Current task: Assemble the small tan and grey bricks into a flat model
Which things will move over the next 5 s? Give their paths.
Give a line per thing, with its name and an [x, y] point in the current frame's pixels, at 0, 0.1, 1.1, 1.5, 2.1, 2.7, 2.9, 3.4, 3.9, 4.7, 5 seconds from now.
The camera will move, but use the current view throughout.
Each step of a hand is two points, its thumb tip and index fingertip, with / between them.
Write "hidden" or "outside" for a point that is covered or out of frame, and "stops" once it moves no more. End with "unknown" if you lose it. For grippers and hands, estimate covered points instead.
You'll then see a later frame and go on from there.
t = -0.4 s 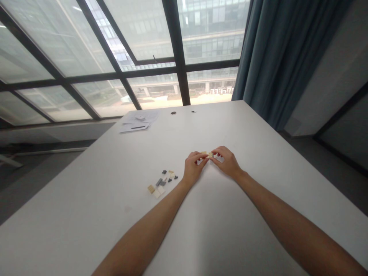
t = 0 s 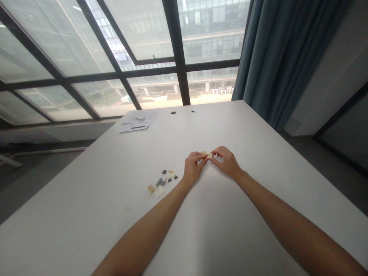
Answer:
small tan brick: [210, 155] [210, 155] [212, 152] [220, 145] [219, 154] stops
left hand: [209, 158]/[209, 156] [209, 158]/[209, 156] [207, 159]/[207, 159] [206, 159]/[207, 159] [207, 159]/[208, 159] [207, 159]/[208, 159] [207, 159]/[208, 159] [207, 159]/[208, 159] [207, 159]/[209, 159] [207, 159]/[209, 159] [214, 165]/[215, 166]
right hand: [211, 158]/[212, 156] [210, 158]/[212, 156] [213, 155]/[214, 153] [221, 148]/[222, 144] [219, 154]/[220, 152] [219, 156]/[220, 154] [219, 156]/[219, 154] [219, 156]/[219, 154] [219, 156]/[219, 155] [219, 156]/[219, 154] [228, 144]/[224, 146]

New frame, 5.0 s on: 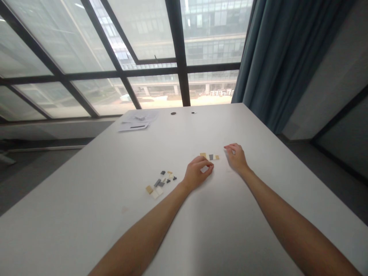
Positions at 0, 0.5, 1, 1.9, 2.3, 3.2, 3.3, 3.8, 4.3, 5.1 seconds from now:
small tan brick: [170, 172] [170, 172] [170, 172] [169, 173] [169, 173] [204, 159] [204, 159] [208, 158] stops
left hand: [213, 167]/[215, 168] [224, 189]/[227, 189] [225, 189]/[226, 188] [173, 168]/[175, 168] [167, 173]/[170, 173] [206, 159]/[204, 160] [206, 159]/[203, 160] [206, 159]/[205, 158] [207, 162]/[208, 157] [208, 163]/[209, 159]
right hand: [227, 147]/[224, 148] [230, 146]/[226, 149] [230, 146]/[226, 150] [231, 146]/[226, 149] [230, 147]/[226, 149] [214, 158]/[211, 154] [209, 161]/[207, 155] [209, 161]/[207, 156] [208, 161]/[208, 157] [209, 160]/[210, 161]

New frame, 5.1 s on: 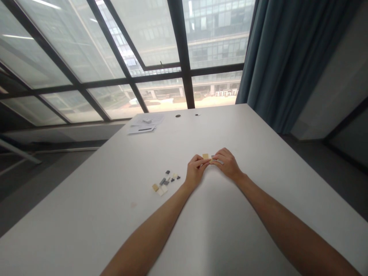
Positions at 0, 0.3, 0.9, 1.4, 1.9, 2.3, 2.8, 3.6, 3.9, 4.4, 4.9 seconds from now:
right hand: [211, 161]/[212, 161] [212, 160]/[212, 161] [211, 160]/[210, 160] [212, 160]/[210, 160] [211, 161]/[211, 161] [211, 161]/[210, 162] [211, 161]/[209, 163] [210, 163]/[205, 159] [210, 164]/[206, 160] [210, 162]/[209, 160] [210, 162]/[211, 160]

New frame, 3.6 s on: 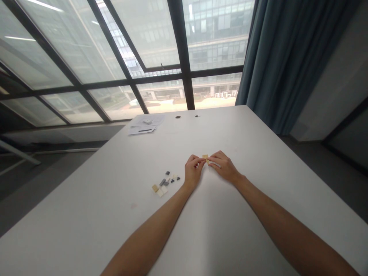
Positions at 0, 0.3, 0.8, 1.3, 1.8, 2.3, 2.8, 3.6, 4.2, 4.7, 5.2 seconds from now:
right hand: [210, 164]/[205, 160] [209, 164]/[205, 160] [210, 163]/[209, 161] [210, 163]/[211, 161] [210, 162]/[214, 162] [211, 161]/[213, 162] [211, 161]/[211, 163] [210, 163]/[205, 160] [210, 163]/[207, 162] [209, 165]/[206, 160] [214, 158]/[214, 155]

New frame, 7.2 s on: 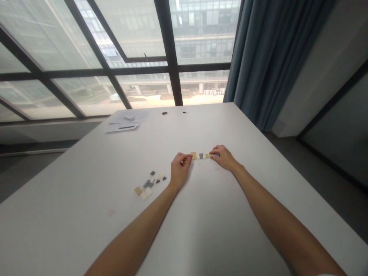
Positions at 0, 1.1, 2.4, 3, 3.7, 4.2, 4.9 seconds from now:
left hand: [191, 158]/[193, 157] [191, 158]/[194, 157] [192, 158]/[194, 157] [206, 172]/[209, 167] [208, 181]/[211, 176] [207, 180]/[210, 176] [149, 171]/[151, 168]
right hand: [210, 156]/[209, 154] [210, 156]/[208, 154] [210, 156]/[208, 154] [221, 147]/[216, 142] [219, 151]/[217, 150] stops

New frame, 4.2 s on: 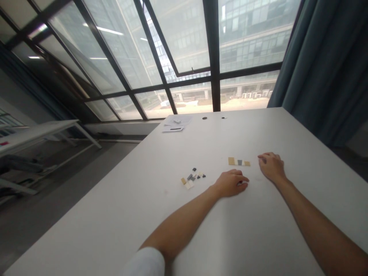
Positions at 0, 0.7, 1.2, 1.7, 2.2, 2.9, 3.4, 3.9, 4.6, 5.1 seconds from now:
large tan plate: [183, 181] [183, 181] [183, 183] [183, 176] [230, 173] [233, 176] stops
left hand: [247, 185]/[249, 182] [195, 165]/[196, 162] [184, 185]/[182, 179] [183, 179]/[182, 176] [230, 177]/[229, 172] [232, 181]/[232, 175] [232, 181]/[233, 174] [232, 180]/[235, 176] [232, 178]/[234, 176] [233, 182]/[234, 175]
right hand: [261, 159]/[259, 157] [261, 159]/[259, 158] [261, 159]/[259, 158] [264, 158]/[260, 156] [243, 168]/[237, 165] [236, 182]/[231, 174] [235, 181]/[233, 175] [234, 181]/[236, 178] [235, 179]/[239, 178] [237, 176]/[239, 177]

